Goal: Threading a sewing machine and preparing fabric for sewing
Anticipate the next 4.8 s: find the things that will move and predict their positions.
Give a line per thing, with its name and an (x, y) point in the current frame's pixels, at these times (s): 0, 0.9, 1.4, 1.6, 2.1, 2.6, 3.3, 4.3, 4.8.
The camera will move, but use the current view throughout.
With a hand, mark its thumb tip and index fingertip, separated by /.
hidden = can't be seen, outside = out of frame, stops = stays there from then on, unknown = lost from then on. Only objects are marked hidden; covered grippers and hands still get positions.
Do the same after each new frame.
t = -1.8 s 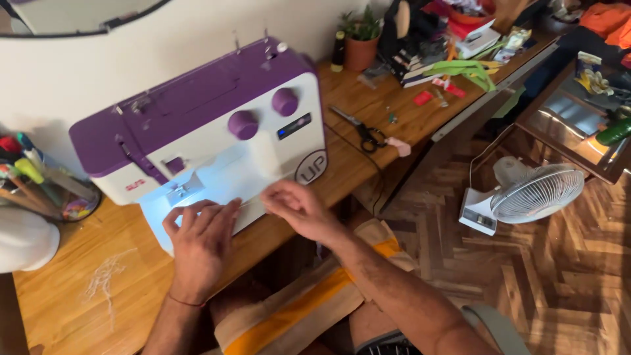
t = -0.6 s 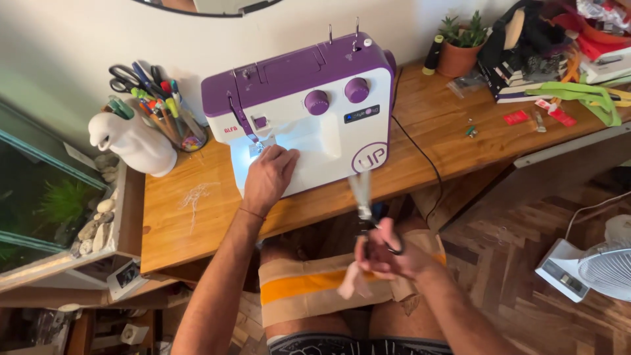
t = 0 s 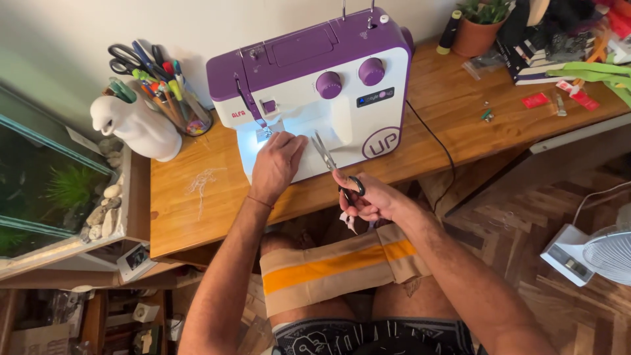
black-handled scissors: (336, 174) (496, 155) (452, 122) (432, 130) stops
white sewing thread: (307, 139) (309, 147) (284, 154) (278, 155) (269, 154) (254, 155) (256, 147) (252, 140) (252, 142)
left hand: (302, 143)/(305, 142) (305, 153)/(308, 149) (285, 161)/(285, 158) (278, 158)/(282, 161) (274, 161)/(278, 157) (244, 167)/(245, 161) (245, 149)/(245, 150) (222, 134)/(225, 134) (222, 134)/(224, 134)
right hand: (334, 172)/(343, 209) (490, 185)/(496, 194) (455, 137)/(471, 145) (418, 139)/(424, 137) (269, 157)/(273, 143) (265, 156)/(264, 151) (266, 151)/(265, 149) (284, 139)/(292, 148) (289, 140)/(294, 153)

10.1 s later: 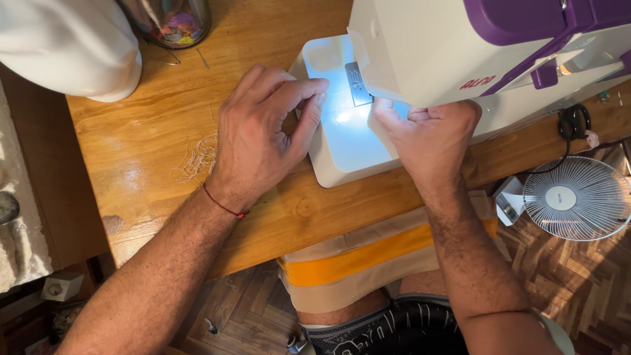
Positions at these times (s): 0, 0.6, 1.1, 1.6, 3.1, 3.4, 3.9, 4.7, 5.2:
white sewing thread: (358, 106) (357, 105) (357, 106) (358, 106) (378, 121) (376, 129) (366, 106) stops
left hand: (316, 92)/(321, 86) (316, 92)/(321, 86) (316, 93)/(321, 86) (316, 92)/(320, 87) (354, 128)/(368, 118) (359, 124)/(366, 120) (347, 114)/(338, 108) (352, 121)/(347, 113) (351, 121)/(348, 111)
right hand: (399, 101)/(426, 140) (402, 101)/(423, 138) (400, 101)/(421, 136) (402, 101)/(423, 136) (376, 130)/(382, 121) (378, 135)/(384, 130) (393, 96)/(425, 133) (395, 101)/(417, 129) (390, 100)/(414, 86)

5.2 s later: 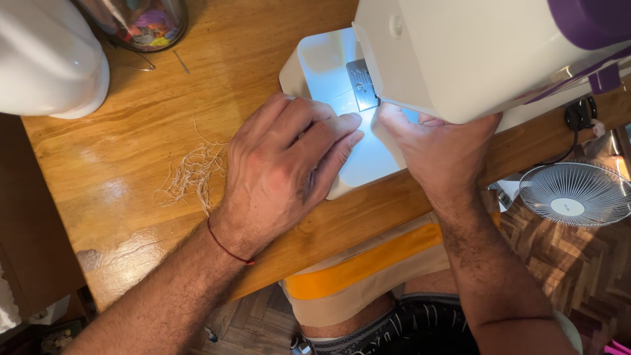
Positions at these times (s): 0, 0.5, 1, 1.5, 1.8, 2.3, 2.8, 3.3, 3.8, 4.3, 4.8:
right hand: (394, 101)/(421, 85) (390, 96)/(424, 66) (393, 99)/(433, 68) (398, 99)/(431, 66) (400, 100)/(441, 60) (402, 94)/(425, 105) (408, 95)/(438, 127) (409, 96)/(433, 125) (410, 93)/(434, 128) (410, 95)/(436, 123) (404, 84)/(429, 116)

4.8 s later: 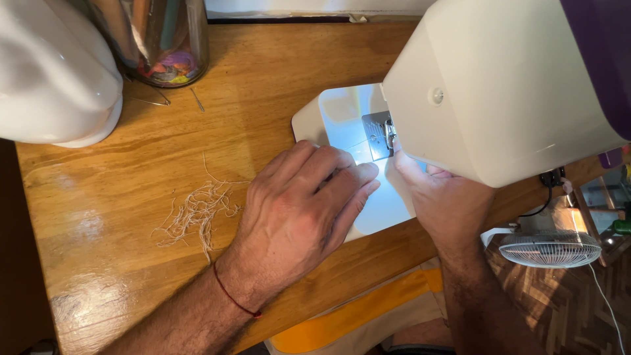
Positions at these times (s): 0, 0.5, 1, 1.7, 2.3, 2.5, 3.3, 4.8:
white sewing thread: (385, 159) (384, 159) (389, 152) (395, 159) (386, 146) (385, 146) (389, 152) (305, 94)
left hand: (374, 182)/(369, 174) (373, 181)/(367, 171) (381, 143)/(362, 154) (375, 146)/(368, 156) (384, 142)/(376, 145) (378, 139)/(369, 153) (386, 149)/(365, 153) (257, 87)/(255, 89)
right hand: (406, 139)/(431, 171) (402, 144)/(414, 130) (402, 162)/(398, 142) (409, 167)/(446, 180) (393, 154)/(426, 173) (397, 153)/(431, 177) (407, 159)/(429, 161) (433, 140)/(437, 157)

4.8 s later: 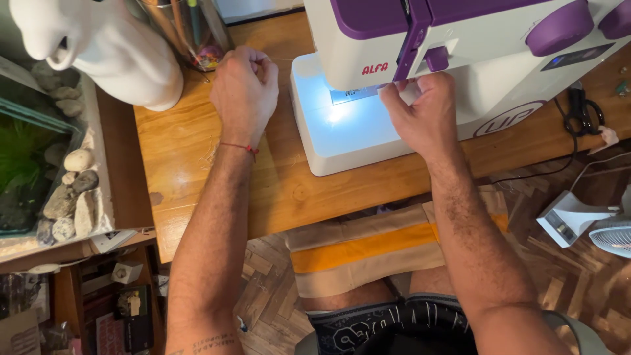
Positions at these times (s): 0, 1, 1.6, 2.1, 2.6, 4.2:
beige fabric with orange stripe: (389, 243) (389, 243) (389, 243) (389, 243) (389, 243) outside
white sewing thread: (288, 62) (324, 104) (306, 74) hidden hidden hidden
left hand: (262, 63)/(263, 65) (295, 105)/(286, 112) (247, 61)/(243, 65) (317, 193)/(213, 145) unknown
right hand: (388, 86)/(394, 100) (387, 90)/(389, 89) (397, 91)/(395, 96) (401, 98)/(390, 102) unknown

